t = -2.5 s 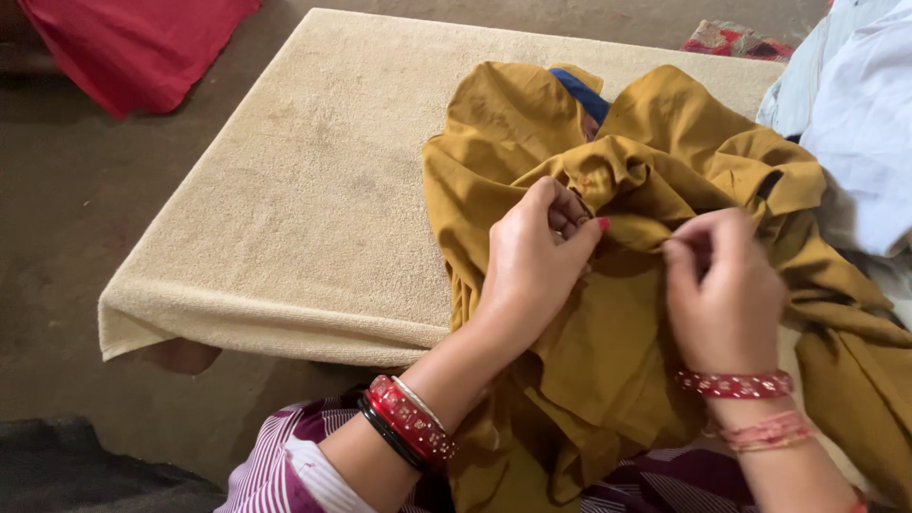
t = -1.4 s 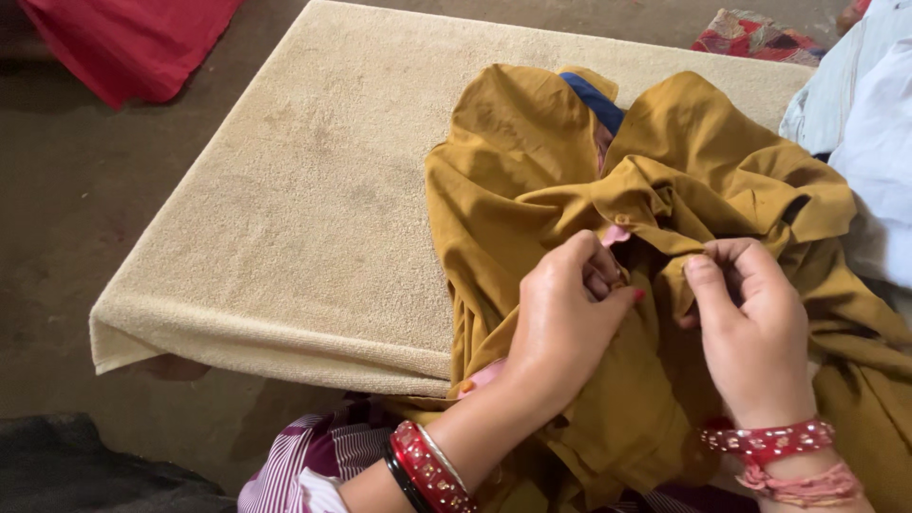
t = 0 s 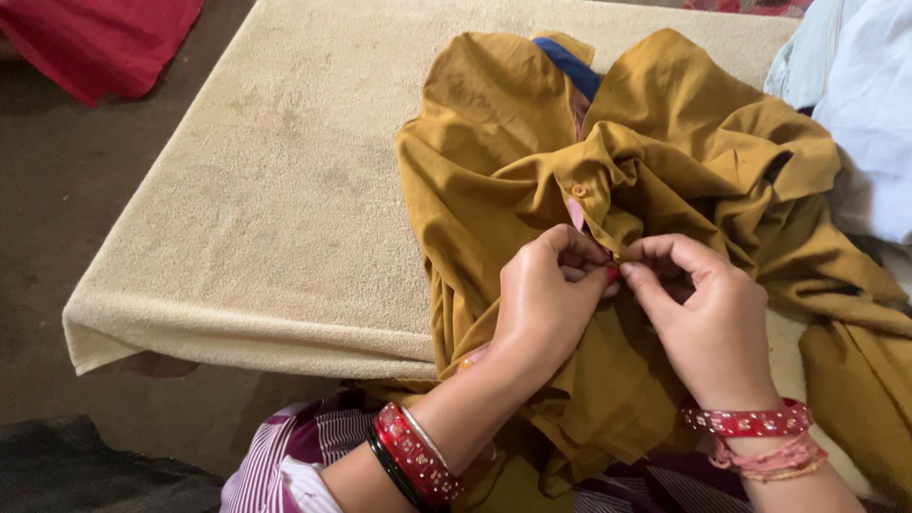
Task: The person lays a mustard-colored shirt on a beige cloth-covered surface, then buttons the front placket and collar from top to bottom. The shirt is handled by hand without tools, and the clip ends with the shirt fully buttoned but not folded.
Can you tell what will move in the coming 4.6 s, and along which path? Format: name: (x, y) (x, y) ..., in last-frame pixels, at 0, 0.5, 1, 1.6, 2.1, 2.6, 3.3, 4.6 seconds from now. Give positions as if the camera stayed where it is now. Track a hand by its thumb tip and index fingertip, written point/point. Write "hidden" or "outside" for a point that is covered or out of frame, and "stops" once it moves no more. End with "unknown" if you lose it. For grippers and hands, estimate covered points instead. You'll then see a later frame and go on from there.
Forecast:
mustard-yellow button-up shirt: (630, 239) (631, 236) (632, 243) (624, 244) (624, 245) (622, 245) (622, 247) (619, 221)
left hand: (602, 270)/(598, 263) (601, 261)/(600, 255) (596, 273)/(597, 264) (623, 273)/(592, 272) (611, 264)/(590, 267) (613, 273)/(587, 270) (607, 289)/(594, 245) (570, 249)/(576, 196)
right hand: (632, 268)/(637, 255) (629, 267)/(626, 261) (635, 275)/(628, 267) (625, 283)/(638, 262) (629, 279)/(634, 266) (630, 282)/(635, 266) (631, 286)/(642, 269) (603, 303)/(605, 226)

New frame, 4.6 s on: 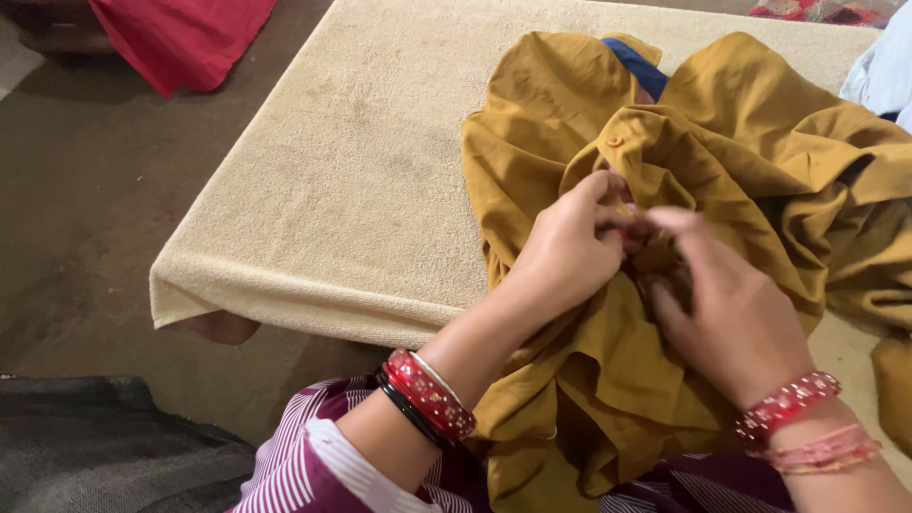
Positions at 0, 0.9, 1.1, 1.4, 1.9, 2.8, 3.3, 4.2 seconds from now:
mustard-yellow button-up shirt: (670, 207) (667, 239) (670, 243) (672, 259) (684, 260) (697, 251) (688, 253) (682, 248)
left hand: (619, 231)/(627, 181) (599, 285)/(617, 254) (608, 290)/(626, 257) (590, 253)/(593, 235) (617, 244)/(596, 245) (632, 212)/(648, 173) (605, 196)/(597, 134) (508, 183)/(489, 142)
right hand: (648, 287)/(655, 212) (654, 318)/(652, 217) (614, 303)/(622, 274) (710, 211)/(708, 189) (701, 280)/(769, 210) (838, 291)/(795, 297) (750, 267)/(716, 295) (775, 202)/(829, 170)

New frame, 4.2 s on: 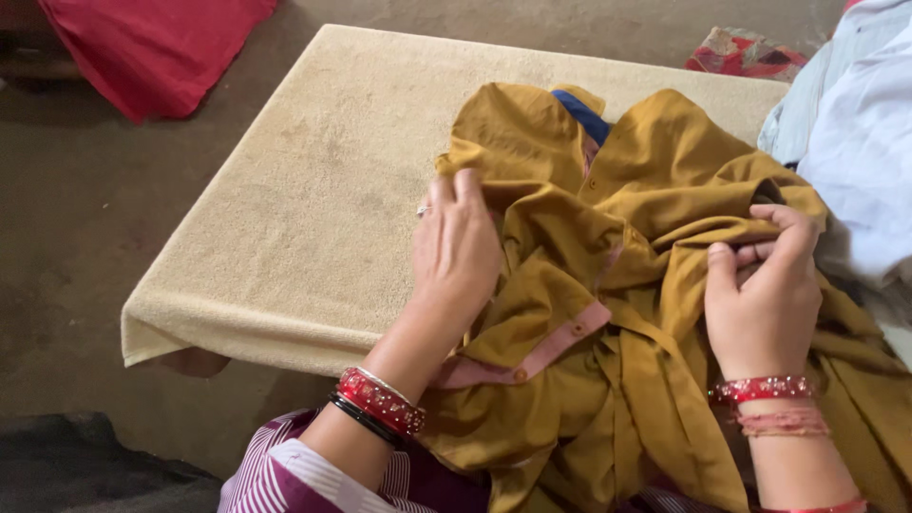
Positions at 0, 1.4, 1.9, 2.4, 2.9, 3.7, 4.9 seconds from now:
mustard-yellow button-up shirt: (634, 278) (618, 226) (624, 217) (624, 234) (612, 242) stops
left hand: (477, 214)/(459, 175) (554, 268)/(529, 223) (604, 312)/(600, 204) (688, 452)/(722, 453) (465, 243)/(428, 201) (450, 251)/(444, 233) (527, 391)/(500, 374)
right hand: (713, 238)/(756, 211) (669, 230)/(678, 227) (840, 227)/(803, 228) (773, 239)/(737, 205) (620, 223)/(644, 197) (532, 335)/(563, 288) (630, 460)/(628, 466)

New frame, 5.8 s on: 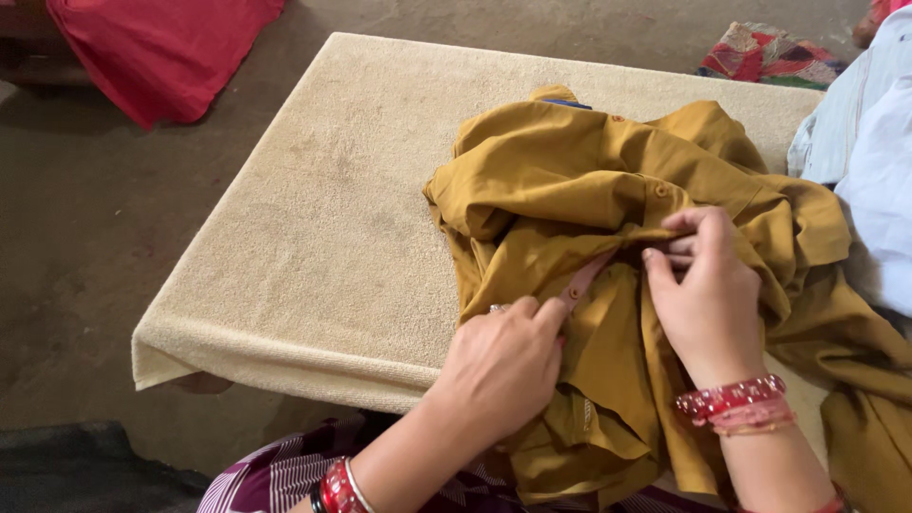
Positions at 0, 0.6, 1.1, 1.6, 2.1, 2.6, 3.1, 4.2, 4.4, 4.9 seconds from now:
mustard-yellow button-up shirt: (634, 278) (641, 277) (650, 274) (627, 267) (632, 286) (620, 299) (619, 299) (600, 275) (596, 276) (592, 285)
left hand: (552, 339)/(551, 317) (572, 284)/(559, 277) (554, 276)/(577, 253) (562, 389)/(543, 377) (566, 337)/(589, 286) (574, 299)/(557, 299) (582, 212)/(581, 206) (579, 276)/(571, 245) (574, 259)/(572, 245) (572, 260)/(565, 257)
right hand: (645, 245)/(673, 225) (629, 342)/(634, 320) (652, 342)/(644, 347) (636, 310)/(638, 278) (625, 344)/(624, 341) (641, 309)/(636, 326) (636, 261)/(639, 210) (623, 251)/(623, 259) (602, 260)/(604, 253) (591, 272)/(594, 262)

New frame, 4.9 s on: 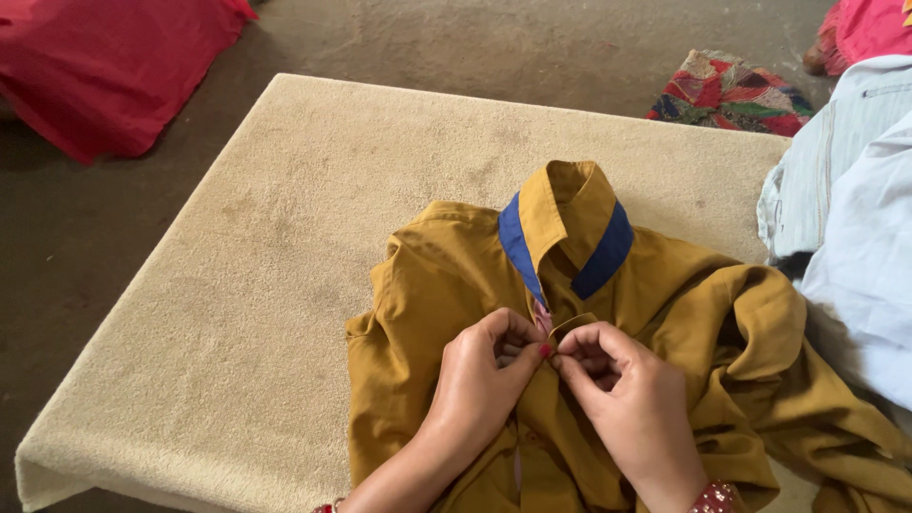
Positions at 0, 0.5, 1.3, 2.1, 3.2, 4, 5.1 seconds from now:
mustard-yellow button-up shirt: (563, 378) (557, 380) (555, 385) (555, 388) (564, 397) (552, 397) (590, 373)
left hand: (539, 349)/(532, 343) (538, 350)/(523, 342) (543, 349)/(539, 347) (552, 381)/(557, 360) (541, 348)/(546, 336) (508, 313)/(509, 305) (572, 180)/(514, 154)
right hand: (562, 360)/(564, 348) (556, 363)/(565, 356) (563, 361)/(561, 363) (561, 365)/(554, 370) (573, 355)/(564, 353) (518, 423)/(550, 378) (589, 194)/(636, 175)

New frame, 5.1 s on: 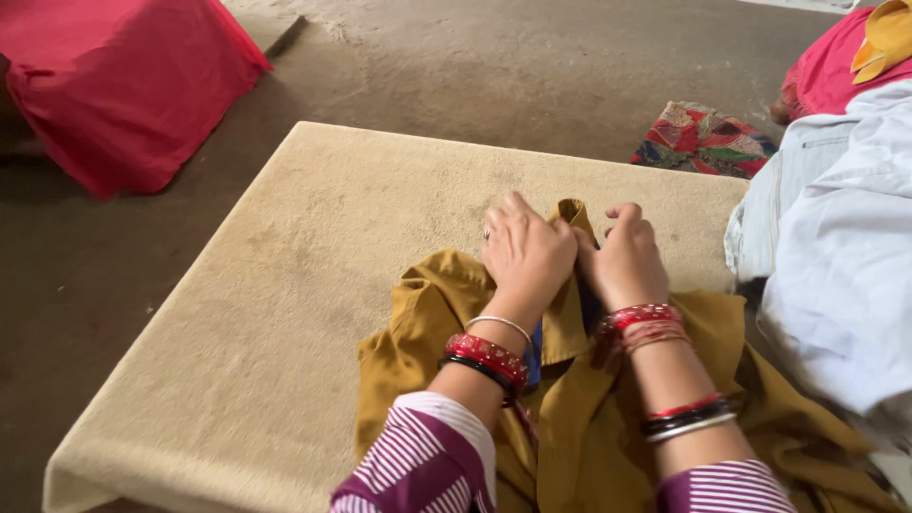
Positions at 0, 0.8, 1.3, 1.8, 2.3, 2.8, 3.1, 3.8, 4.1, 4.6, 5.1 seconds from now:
mustard-yellow button-up shirt: (577, 392) (576, 362) (575, 363) (568, 355) (575, 353) (583, 345) (579, 345) (571, 355) (566, 366) (564, 368) (571, 359)
left hand: (558, 216)/(507, 193) (578, 219)/(565, 208) (576, 215)/(569, 208) (500, 185)/(501, 190) (534, 199)/(542, 211) (539, 227)/(533, 223) (565, 227)/(570, 231) (517, 280)/(510, 262) (461, 293)/(472, 289) (432, 293)/(447, 290) (401, 283)/(421, 279)
right hand: (575, 229)/(616, 212) (590, 225)/(604, 199) (602, 226)/(623, 211) (537, 271)/(551, 226) (661, 226)/(660, 218) (734, 240)/(702, 224) (609, 235)/(599, 211) (589, 231)/(597, 238) (554, 250)/(562, 252) (569, 295)/(589, 267) (661, 273)/(660, 254)

